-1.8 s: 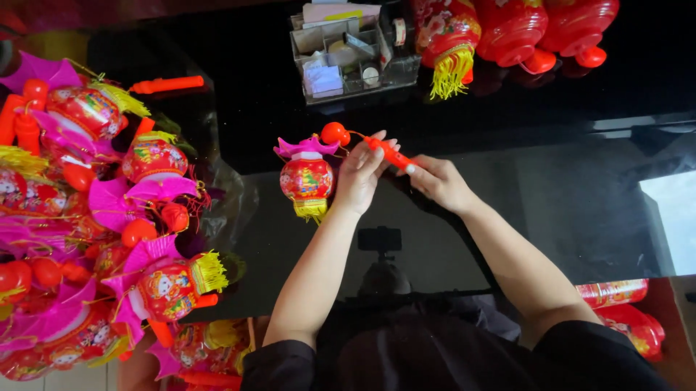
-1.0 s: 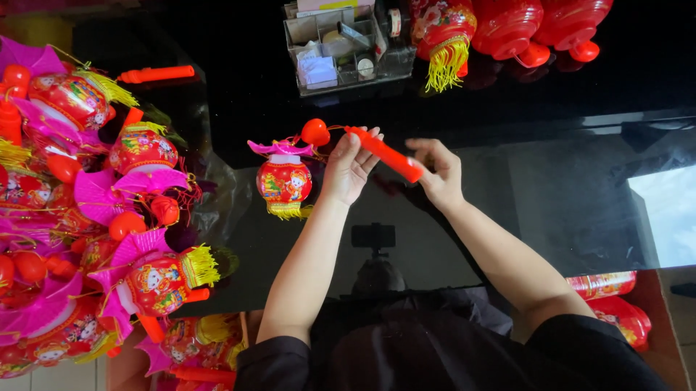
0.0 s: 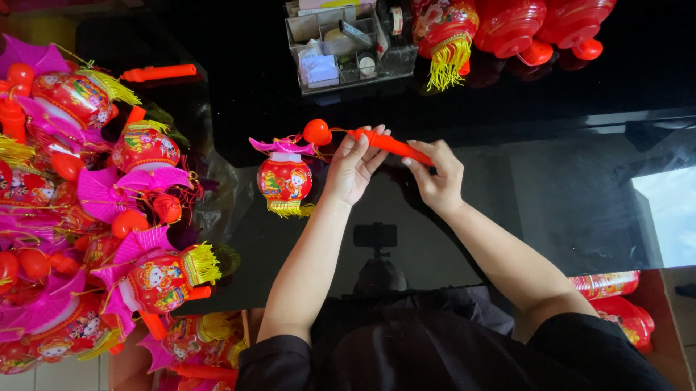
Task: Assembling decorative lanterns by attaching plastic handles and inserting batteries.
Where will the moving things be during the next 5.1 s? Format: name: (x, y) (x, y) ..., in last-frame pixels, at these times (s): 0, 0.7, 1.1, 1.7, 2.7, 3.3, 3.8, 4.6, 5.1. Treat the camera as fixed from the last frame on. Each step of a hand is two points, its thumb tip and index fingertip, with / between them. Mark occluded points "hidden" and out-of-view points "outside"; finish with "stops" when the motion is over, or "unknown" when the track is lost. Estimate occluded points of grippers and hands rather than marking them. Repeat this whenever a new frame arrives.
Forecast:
red lantern with pink roof: (285, 178) (284, 178) (284, 178) (296, 160) (283, 164) stops
red plastic handle tube: (396, 148) (395, 154) (387, 183) (450, 133) (414, 152) (419, 141) (375, 154) (375, 164) (378, 160)
blue and white battery: hidden hidden (359, 146) (387, 169) (385, 148) stops
blue and white battery: hidden hidden hidden (386, 180) (397, 145) (399, 159) (400, 152) stops
left hand: (365, 136)/(369, 126) (359, 133)/(365, 126) (345, 129)/(359, 130) (388, 142)/(399, 151) (385, 151)/(385, 148) (387, 142)/(377, 129) (349, 134)/(358, 131) (351, 138)/(358, 126) (354, 137)/(357, 125)
right hand: (405, 157)/(409, 145) (404, 167)/(416, 153) (389, 196)/(391, 182) (471, 113)/(458, 123) (395, 155)/(396, 145) (406, 145)/(411, 142) (387, 179)/(383, 177) (383, 187)/(391, 172) (384, 177)/(394, 167)

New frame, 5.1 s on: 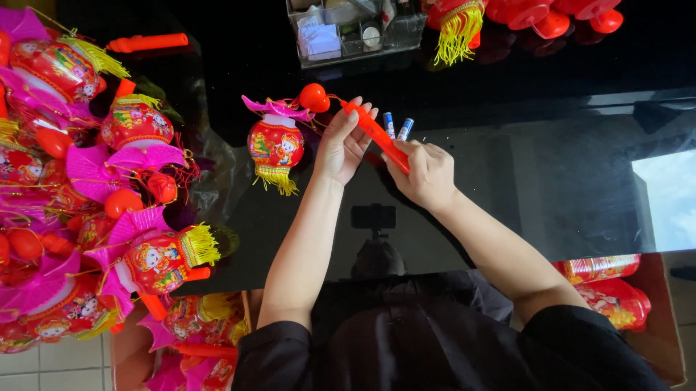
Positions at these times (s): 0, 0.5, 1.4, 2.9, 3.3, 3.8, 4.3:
left hand: (355, 114)/(358, 101) (358, 113)/(358, 100) (358, 111)/(356, 106) (361, 121)/(359, 99) stops
right hand: (387, 156)/(398, 145) (388, 153)/(397, 141) (388, 149)/(394, 130) (385, 155)/(400, 138) (392, 152)/(402, 140) (391, 151)/(397, 136) (389, 152)/(403, 126)

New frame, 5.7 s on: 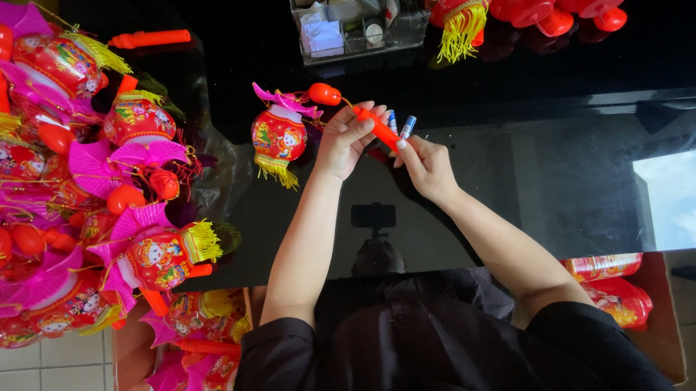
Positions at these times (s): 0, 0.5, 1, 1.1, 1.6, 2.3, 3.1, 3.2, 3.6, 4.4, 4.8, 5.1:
red lantern with pink roof: (280, 134) (281, 132) (303, 130) (318, 133) (361, 227) (168, 389) (158, 368) stops
red plastic handle tube: (384, 133) (386, 138) (399, 139) (403, 148) (408, 175) (138, 354) hidden hidden hidden hidden hidden hidden
red lantern with pink roof and handle: (159, 260) (159, 260) (159, 260) (159, 260) (159, 260) (159, 260) (146, 266) (154, 252) (139, 269) (314, 147) (406, 131) (393, 125)
left hand: (373, 121)/(371, 101) (377, 127)/(377, 107) (378, 183)/(370, 183) (358, 183)/(326, 154) (375, 257)/(340, 203) outside (166, 314)/(68, 346) (190, 283)/(74, 308) (201, 265)/(75, 288) (232, 207)/(225, 197) (329, 114)/(329, 80) (387, 115)/(360, 64)
right hand: (399, 143)/(397, 158) (401, 139)/(396, 163) (417, 160)/(409, 153) (420, 170)/(408, 159) (378, 190)/(368, 166) (168, 359)/(175, 348) (158, 298)/(129, 239) (175, 283)/(132, 224) (153, 312)/(117, 246) (341, 235)/(370, 144) (408, 165)/(457, 111) (395, 148)/(423, 99)

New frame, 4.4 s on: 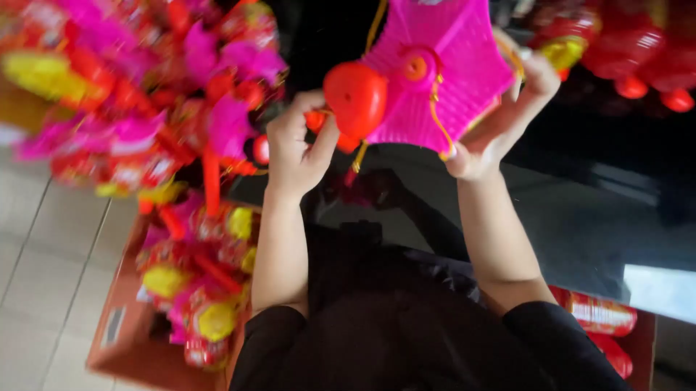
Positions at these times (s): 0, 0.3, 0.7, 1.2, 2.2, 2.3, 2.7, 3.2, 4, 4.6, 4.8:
red lantern with pink roof and handle: (440, 76) (500, 106) (474, 110) (461, 110) (461, 100) (471, 105) (489, 117) (476, 112) (463, 91) (467, 83) (460, 88)
left hand: (332, 115)/(331, 104) (459, 57)/(465, 32) (484, 91)/(476, 42) (454, 135)/(451, 60) (452, 116)/(440, 60) (454, 124)/(446, 69) (447, 96)/(428, 93) (454, 136)/(462, 96) (459, 116)/(450, 79) (459, 115)/(447, 79) (454, 111)/(440, 73)
right hand: (446, 149)/(523, 64) (487, 139)/(543, 109) (463, 134)/(506, 98) (473, 125)/(496, 92) (478, 146)/(524, 102) (472, 145)/(525, 93) (473, 139)/(517, 106) (494, 130)/(521, 100) (490, 107)/(511, 96) (475, 115)/(470, 113) (488, 124)/(495, 127)

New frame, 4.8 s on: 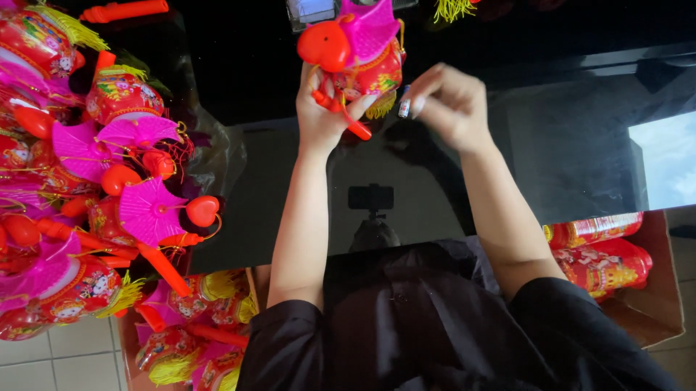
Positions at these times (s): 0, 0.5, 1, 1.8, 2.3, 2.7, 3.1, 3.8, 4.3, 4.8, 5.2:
red lantern with pink roof and handle: (368, 63) (391, 75) (348, 62) (357, 67) (350, 62) (390, 79) (361, 55) (407, 88) (392, 86) (356, 72) (345, 62)
left hand: (371, 94)/(338, 57) (380, 109)/(358, 80) (336, 90)/(320, 64) (349, 95)/(334, 63) (347, 93)/(328, 58) (377, 111)/(361, 66) (373, 83)/(338, 55) (404, 131)/(403, 66) (403, 120)/(389, 69) (369, 96)/(338, 63) (357, 91)/(329, 59)
right hand: (408, 100)/(419, 98) (374, 125)/(387, 137) (381, 160)/(368, 171) (383, 131)/(362, 125) (392, 120)/(397, 81) (378, 131)/(394, 128) (387, 114)/(412, 43) (417, 133)/(413, 78) (421, 93)/(410, 62) (410, 84)/(400, 82) (449, 66)/(432, 41)

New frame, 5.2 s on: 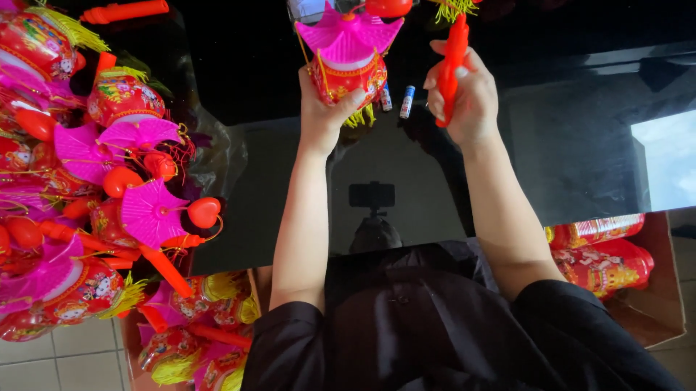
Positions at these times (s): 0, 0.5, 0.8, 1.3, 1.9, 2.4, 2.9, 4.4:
red lantern with pink roof and handle: (348, 67) (356, 76) (340, 70) (343, 71) (345, 70) (347, 74) (354, 74) (357, 84)
left hand: (359, 97)/(332, 64) (363, 107)/(337, 59) (347, 91)/(320, 55) (348, 92)/(325, 59) (347, 93)/(326, 56) (347, 93)/(330, 55) (346, 87)/(337, 54) (338, 85)/(350, 69)
right hand: (452, 72)/(435, 46) (434, 85)/(420, 67) (428, 74)/(418, 54) (435, 69)/(423, 58) (433, 68)/(413, 56) (434, 74)/(412, 65) (435, 70)/(413, 57) (433, 71)/(411, 67)

